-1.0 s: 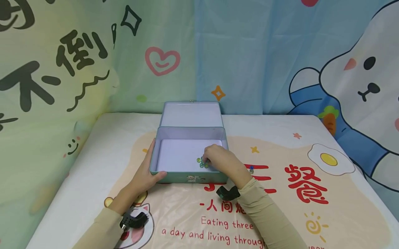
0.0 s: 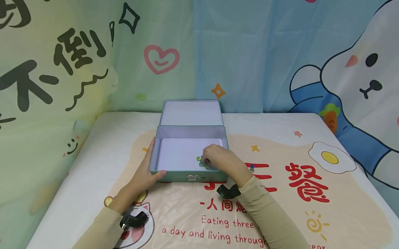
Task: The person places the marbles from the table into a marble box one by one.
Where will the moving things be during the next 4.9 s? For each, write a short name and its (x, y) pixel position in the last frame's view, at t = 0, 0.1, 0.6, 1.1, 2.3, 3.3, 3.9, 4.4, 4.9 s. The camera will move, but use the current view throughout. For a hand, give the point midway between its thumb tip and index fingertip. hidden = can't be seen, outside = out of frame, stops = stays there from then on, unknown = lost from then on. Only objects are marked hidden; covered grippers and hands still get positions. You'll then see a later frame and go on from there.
right hand: (211, 163) (210, 163) (208, 162) (206, 160) (219, 148) (239, 143) (249, 152) (253, 159) (255, 164)

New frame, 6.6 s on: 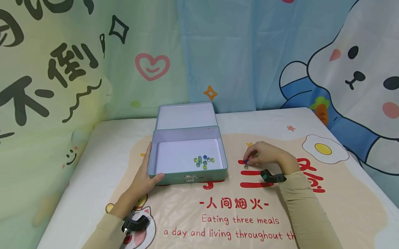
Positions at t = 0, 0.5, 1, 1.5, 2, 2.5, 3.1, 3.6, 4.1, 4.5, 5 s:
dark blue glass marble: (246, 162) (247, 158) (246, 155) (243, 152) (240, 149) (237, 149) (233, 145) (228, 145) (225, 145) (224, 143) (213, 137)
right hand: (250, 161) (250, 157) (249, 156) (246, 152) (244, 149) (241, 149) (236, 146) (232, 145) (229, 145) (227, 144) (216, 138)

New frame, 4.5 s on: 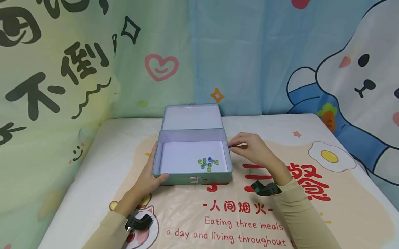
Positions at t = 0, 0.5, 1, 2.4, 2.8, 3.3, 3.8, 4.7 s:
dark blue glass marble: (229, 146) (219, 140) (213, 137) (201, 155) (203, 160) (204, 162) hidden hidden
right hand: (233, 147) (222, 140) (218, 138) (206, 156) (208, 160) (209, 163) stops

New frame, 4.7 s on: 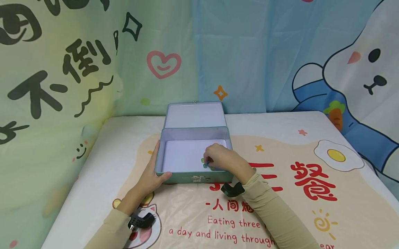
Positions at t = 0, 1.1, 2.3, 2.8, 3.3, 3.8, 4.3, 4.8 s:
right hand: (212, 163) (213, 163) (208, 157) (210, 155) (216, 149) (226, 143) (236, 140) (249, 139)

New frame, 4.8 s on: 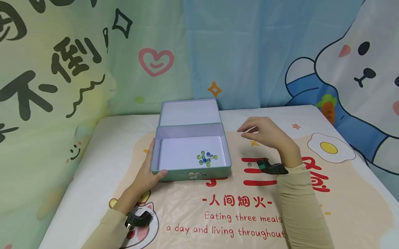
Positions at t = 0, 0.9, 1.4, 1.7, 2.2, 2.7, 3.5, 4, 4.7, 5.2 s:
clear greenish glass marble: (249, 165) (249, 165) (249, 165) (249, 165) (249, 165) (248, 164) (246, 162) (246, 160) (244, 156) (243, 155)
right hand: (243, 134) (250, 151) (250, 157) (250, 160) (249, 162) (249, 163) (248, 160) (248, 161) (247, 156) (247, 154)

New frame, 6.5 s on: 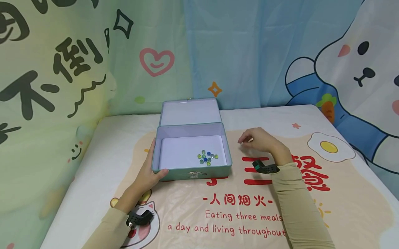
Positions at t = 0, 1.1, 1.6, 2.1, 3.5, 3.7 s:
clear greenish glass marble: (241, 143) (238, 137) (238, 136) (236, 136) (228, 138) (227, 138)
right hand: (245, 143) (240, 137) (240, 136) (239, 136) (232, 138) (231, 138)

